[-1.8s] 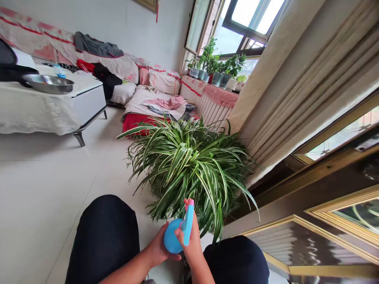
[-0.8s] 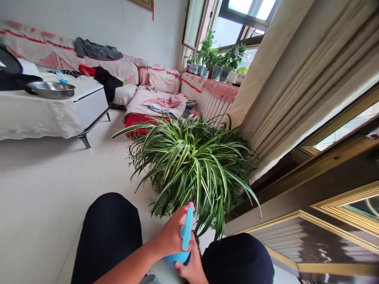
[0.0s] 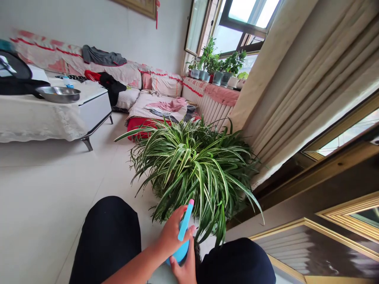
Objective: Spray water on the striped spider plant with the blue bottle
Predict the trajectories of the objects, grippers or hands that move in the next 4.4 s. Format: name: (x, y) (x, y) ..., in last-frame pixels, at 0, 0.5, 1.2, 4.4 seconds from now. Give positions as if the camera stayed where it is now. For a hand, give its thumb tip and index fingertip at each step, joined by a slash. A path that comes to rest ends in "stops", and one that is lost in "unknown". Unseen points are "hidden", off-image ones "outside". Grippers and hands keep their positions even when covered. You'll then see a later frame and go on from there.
blue spray bottle with pink nozzle: (181, 241) (181, 241) (180, 244) (230, 237)
left hand: (192, 226)/(191, 209) (188, 223)/(190, 215) (188, 226)/(190, 225) (200, 241)/(212, 245)
right hand: (173, 258)/(187, 230) (173, 263)/(184, 231) (171, 263)/(183, 232) (236, 216)/(235, 189)

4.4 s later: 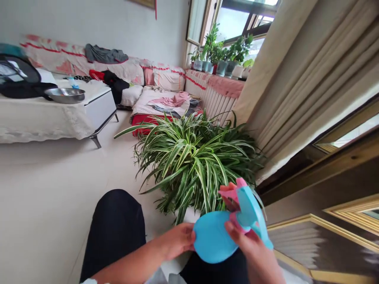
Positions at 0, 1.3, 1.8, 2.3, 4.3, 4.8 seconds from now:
blue spray bottle with pink nozzle: (225, 230) (252, 220) (248, 224) (246, 220) (214, 243) (183, 244)
left hand: (196, 233)/(209, 236) (234, 228)/(245, 234) (235, 233)/(246, 242) (239, 237)/(245, 245) (194, 219)/(212, 232) (176, 219)/(189, 221)
right hand: (230, 211)/(232, 183) (254, 200)/(257, 189) (247, 203)/(244, 199) (244, 199)/(240, 192) unknown

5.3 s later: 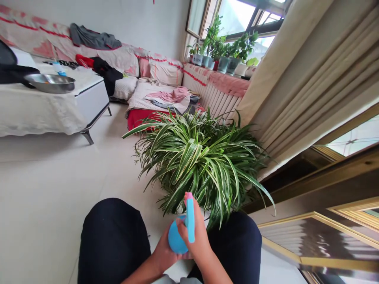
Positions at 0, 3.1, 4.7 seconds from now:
blue spray bottle with pink nozzle: (181, 232) (170, 230) (203, 245)
left hand: (181, 226)/(187, 229) (173, 218)/(174, 230) unknown
right hand: (181, 221)/(187, 196) (160, 234)/(172, 197) (203, 237)/(207, 223)

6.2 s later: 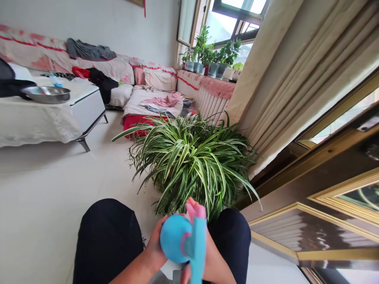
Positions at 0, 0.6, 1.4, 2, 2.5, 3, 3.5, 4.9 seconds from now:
blue spray bottle with pink nozzle: (182, 239) (170, 233) (171, 227) (165, 224) (177, 227) (191, 225) (209, 228) (167, 231)
left hand: (171, 213)/(183, 220) (178, 229)/(170, 187) (176, 233)/(177, 195) (169, 211)/(166, 191) (183, 210)/(182, 197) (197, 212)/(198, 203) (212, 233)/(218, 206) (156, 216)/(169, 212)

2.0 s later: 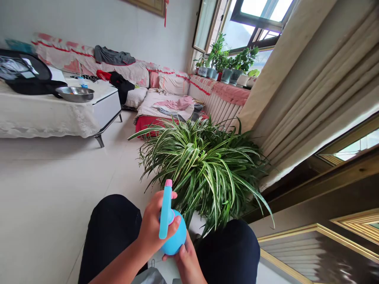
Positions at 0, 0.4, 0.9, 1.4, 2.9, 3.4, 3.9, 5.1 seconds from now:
blue spray bottle with pink nozzle: (172, 226) (183, 232) (197, 231) (216, 238) (173, 234) (177, 232) (175, 233) (187, 250)
left hand: (177, 214)/(175, 194) (191, 215)/(190, 202) (205, 219)/(206, 209) (219, 244)/(227, 216) (162, 218)/(175, 215) (164, 220)/(178, 224) (159, 211)/(181, 222) (179, 224)/(189, 228)
right hand: (183, 250)/(173, 222) (193, 253)/(183, 225) (207, 250)/(189, 231) (209, 247)/(198, 235) (163, 255)/(182, 211) (173, 225)/(187, 199) (171, 227)/(175, 211) (185, 259)/(201, 212)

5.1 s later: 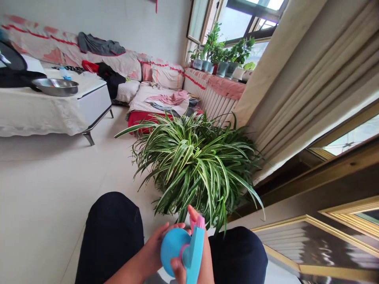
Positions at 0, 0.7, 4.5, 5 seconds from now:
blue spray bottle with pink nozzle: (181, 252) (201, 243) (200, 183) (183, 182)
left hand: (173, 223)/(183, 227) (192, 224)/(205, 234) (193, 174)/(202, 179) (174, 179)/(183, 178)
right hand: (176, 265)/(195, 212) (209, 226)/(217, 206) (205, 161)/(205, 156) (181, 159)/(182, 157)

